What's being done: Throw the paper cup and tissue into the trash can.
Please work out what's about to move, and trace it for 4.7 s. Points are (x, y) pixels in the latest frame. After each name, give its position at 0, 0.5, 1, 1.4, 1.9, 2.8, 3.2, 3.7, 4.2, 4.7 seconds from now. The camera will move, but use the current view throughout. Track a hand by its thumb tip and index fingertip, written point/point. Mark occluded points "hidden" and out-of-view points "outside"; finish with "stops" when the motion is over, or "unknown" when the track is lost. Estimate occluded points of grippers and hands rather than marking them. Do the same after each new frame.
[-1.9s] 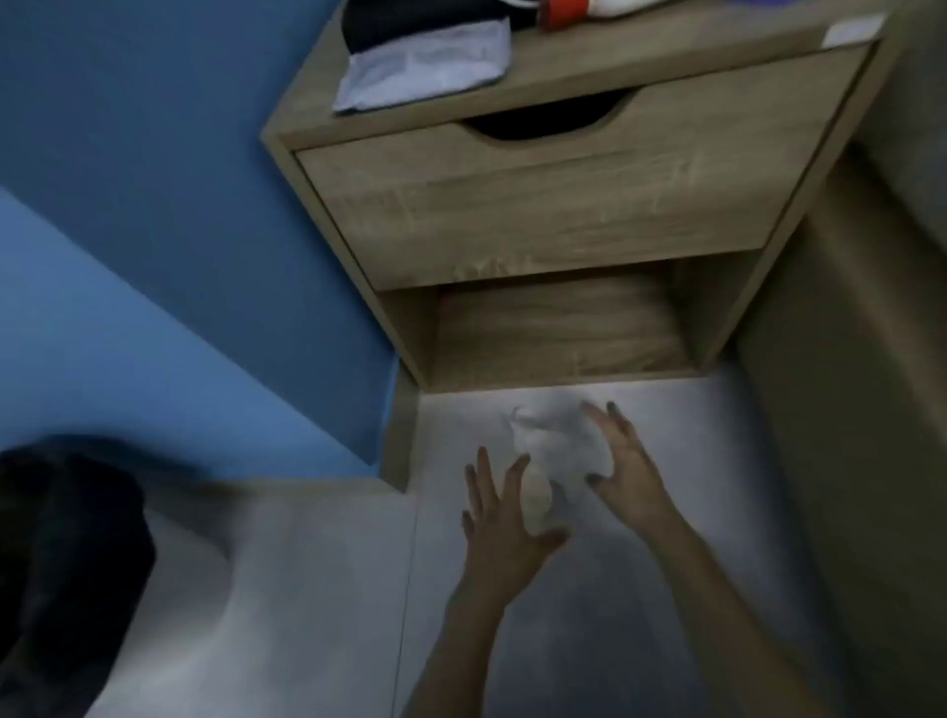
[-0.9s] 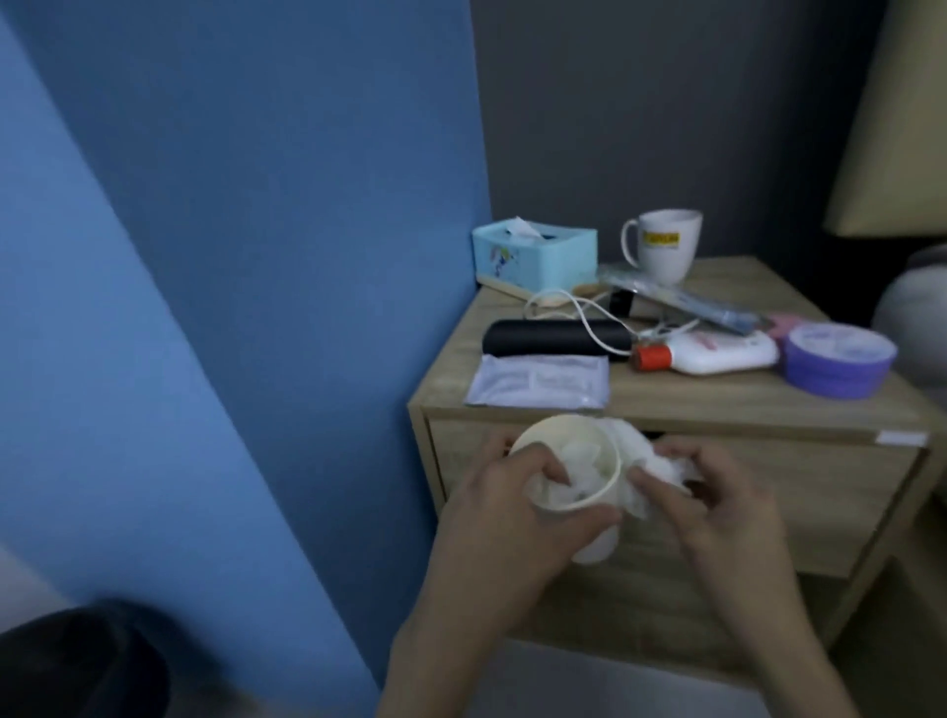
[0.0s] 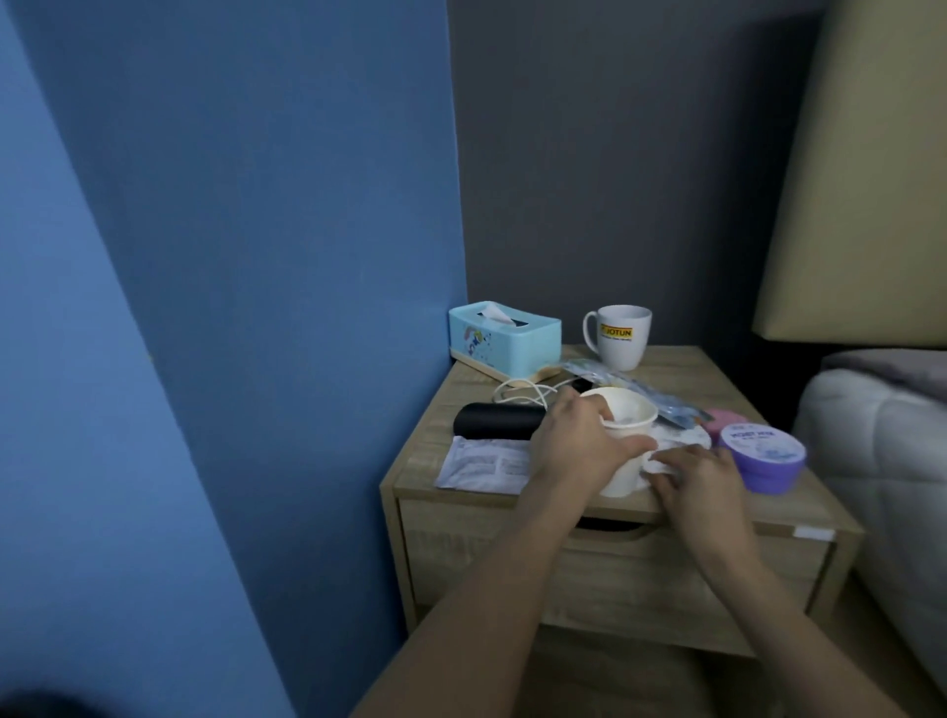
left hand: (658, 437)/(611, 411) (591, 427)/(563, 377) outside unknown
right hand: (658, 482)/(657, 467) (692, 497)/(686, 453) outside unknown

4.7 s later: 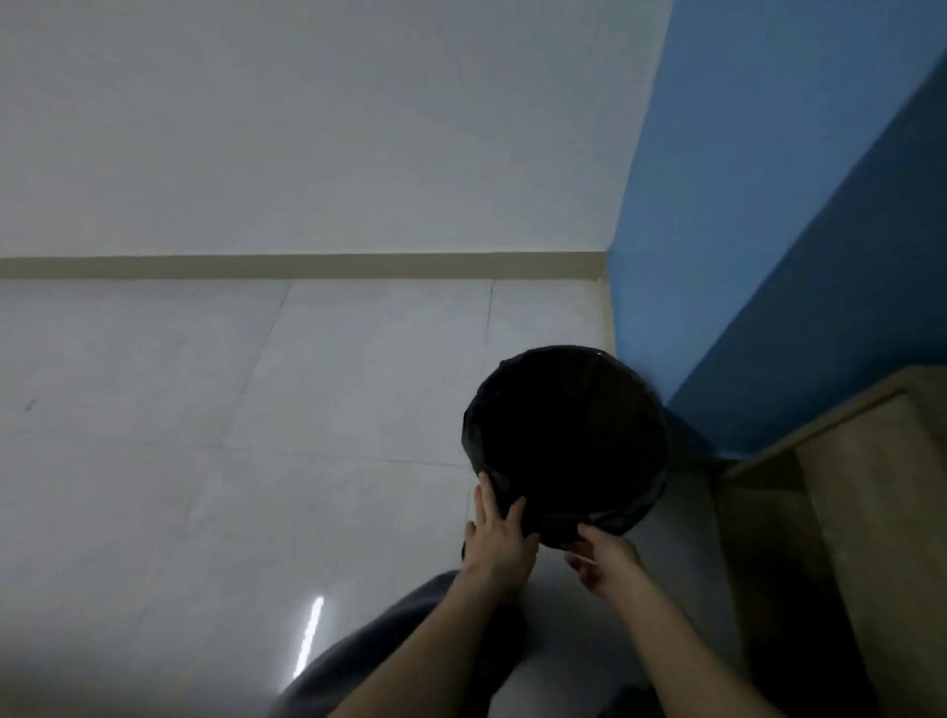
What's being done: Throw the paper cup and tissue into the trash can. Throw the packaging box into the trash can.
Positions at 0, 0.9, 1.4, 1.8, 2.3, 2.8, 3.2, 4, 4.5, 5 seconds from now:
white paper cup: outside outside outside outside outside (574, 568) (606, 604) (689, 696) (689, 696) hidden
crumpled white tissue: outside outside outside outside outside (632, 570) (615, 571) stops
trash can with black liner: (565, 444) (618, 590) stops
colorful scissors packaging: outside outside outside outside outside hidden hidden outside outside (744, 526)
left hand: (536, 529)/(523, 492) (706, 632)/(681, 571) outside outside outside (590, 603)/(566, 571) (603, 592)/(600, 513) outside outside (781, 603)/(796, 598)
right hand: (576, 530)/(570, 537) (763, 690)/(765, 682) outside outside outside (666, 587)/(650, 575) (701, 573)/(690, 533) outside outside (875, 630)/(867, 618)

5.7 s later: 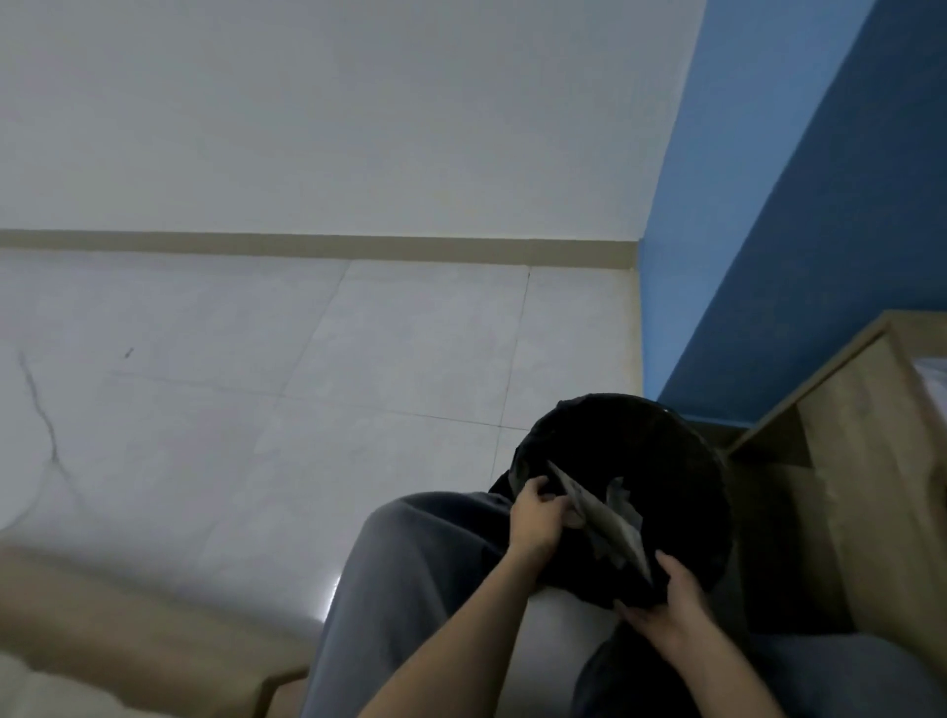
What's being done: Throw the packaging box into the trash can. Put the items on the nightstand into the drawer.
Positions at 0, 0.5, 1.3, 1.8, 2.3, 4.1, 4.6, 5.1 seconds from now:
trash can with black liner: (621, 503) (587, 415) (581, 300) stops
colorful scissors packaging: (599, 520) (594, 312) stops
wooden nightstand drawer: (880, 489) (880, 489) (880, 489) (843, 538) (825, 582) (848, 582) stops
left hand: (558, 505)/(547, 486) (535, 457)/(525, 455) (563, 337)/(579, 351) (932, 554)/(918, 549) outside/(923, 558) unknown
right hand: (650, 552)/(634, 559) (614, 451)/(600, 470) (688, 340)/(642, 349) outside outside unknown

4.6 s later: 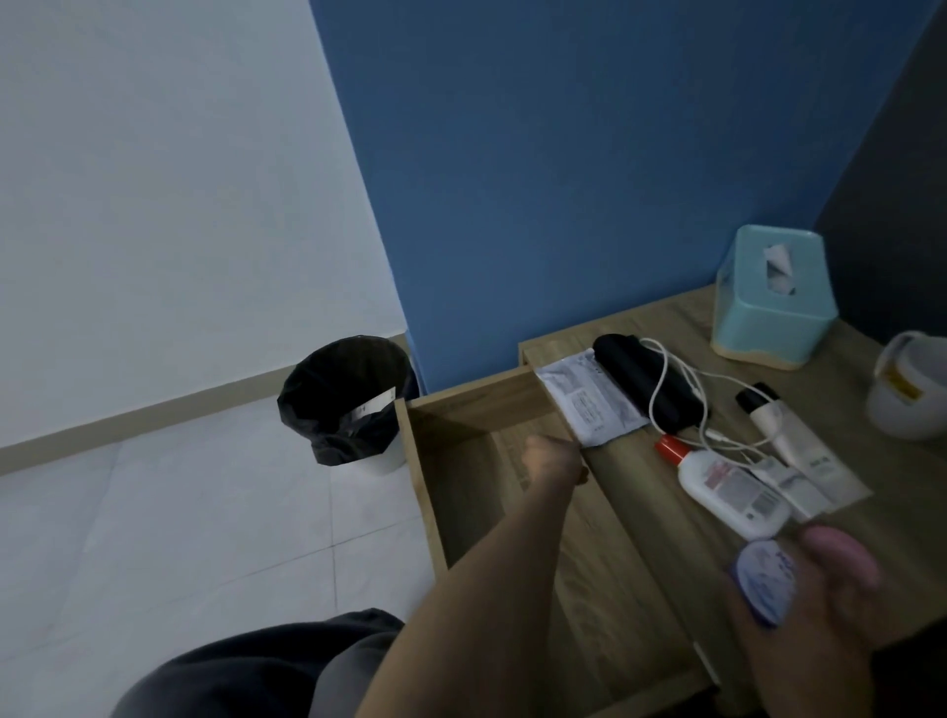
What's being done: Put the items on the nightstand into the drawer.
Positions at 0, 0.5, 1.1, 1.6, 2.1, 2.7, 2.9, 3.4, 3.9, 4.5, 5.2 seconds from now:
pale lavender wipes packet: hidden hidden (506, 590) (518, 599) (531, 607) stops
round purple jar: hidden hidden (587, 601) (598, 623) (610, 648) stops
white bottle with red cap: (728, 490) (728, 490) (728, 490) (728, 490) (728, 490) (706, 508) (695, 527) (511, 482) (486, 511) (492, 525) (492, 525)
round pink case: (842, 557) (842, 557) (842, 557) (842, 557) (842, 557) (810, 565) (801, 569) (560, 562) (546, 547) (533, 533) (533, 533)
white charger plug: (790, 487) (790, 487) (790, 487) (790, 487) (790, 487) (790, 487) (790, 487) (790, 487) (790, 487) (790, 487) (727, 513)

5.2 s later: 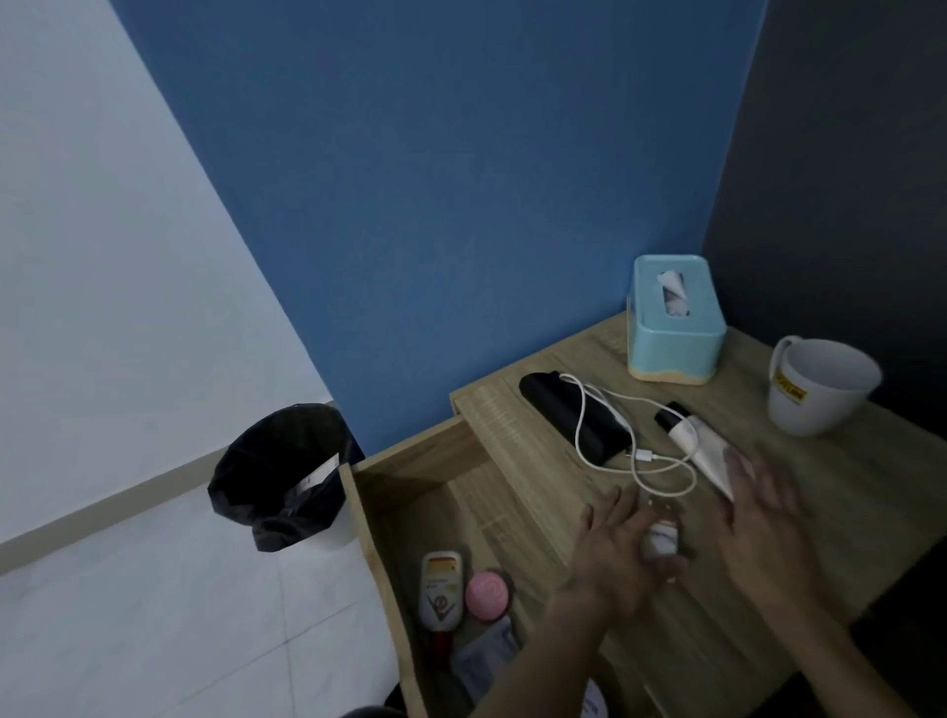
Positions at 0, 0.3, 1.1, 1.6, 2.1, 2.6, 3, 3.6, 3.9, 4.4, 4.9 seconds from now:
white charger plug: (661, 537) (643, 546) (591, 560) (429, 557) (420, 535) stops
white tube with black cap: (707, 450) (709, 478) (688, 552) (486, 561) (462, 519) stops
long black case: (576, 416) (576, 416) (576, 416) (576, 416) (576, 416) (576, 416) (584, 411) (578, 420) (552, 447) (475, 524) (477, 622)
white data cable: (632, 440) (632, 440) (632, 440) (632, 440) (632, 440) (632, 440) (660, 440) (686, 452) stops
left hand: (685, 556)/(661, 497) (664, 564)/(647, 507) (621, 581)/(605, 534) (441, 550)/(432, 535) (415, 526)/(417, 523) (500, 453)/(494, 424) (587, 451)/(593, 400) (591, 458)/(595, 450) (540, 502)/(561, 482) (476, 620)/(470, 584) (454, 626)/(457, 608)
right hand: (715, 500)/(727, 474) (708, 533)/(737, 516) (655, 586)/(708, 514) (468, 583)/(477, 519) (468, 536)/(467, 506) (538, 452)/(530, 419) (670, 500)/(670, 468) (591, 457)/(593, 433) (546, 457)/(572, 452) (471, 577)/(509, 524) (485, 653)/(515, 611)

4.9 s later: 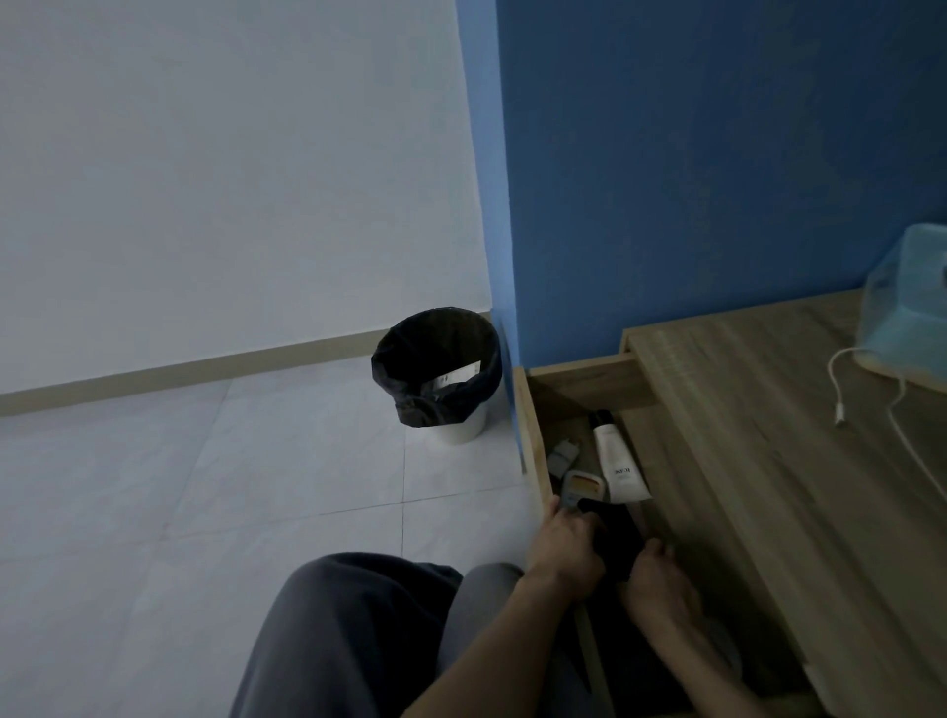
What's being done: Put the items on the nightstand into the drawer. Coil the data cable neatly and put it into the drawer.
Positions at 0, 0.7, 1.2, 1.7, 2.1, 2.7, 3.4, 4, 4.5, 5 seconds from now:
long black case: (614, 545) (623, 581) hidden hidden hidden hidden hidden hidden hidden hidden
white data cable: (892, 412) outside outside hidden hidden hidden hidden hidden hidden hidden
left hand: (596, 539)/(598, 525) (607, 538)/(616, 524) (753, 575)/(756, 503) unknown
right hand: (614, 573)/(648, 550) (942, 541)/outside outside unknown

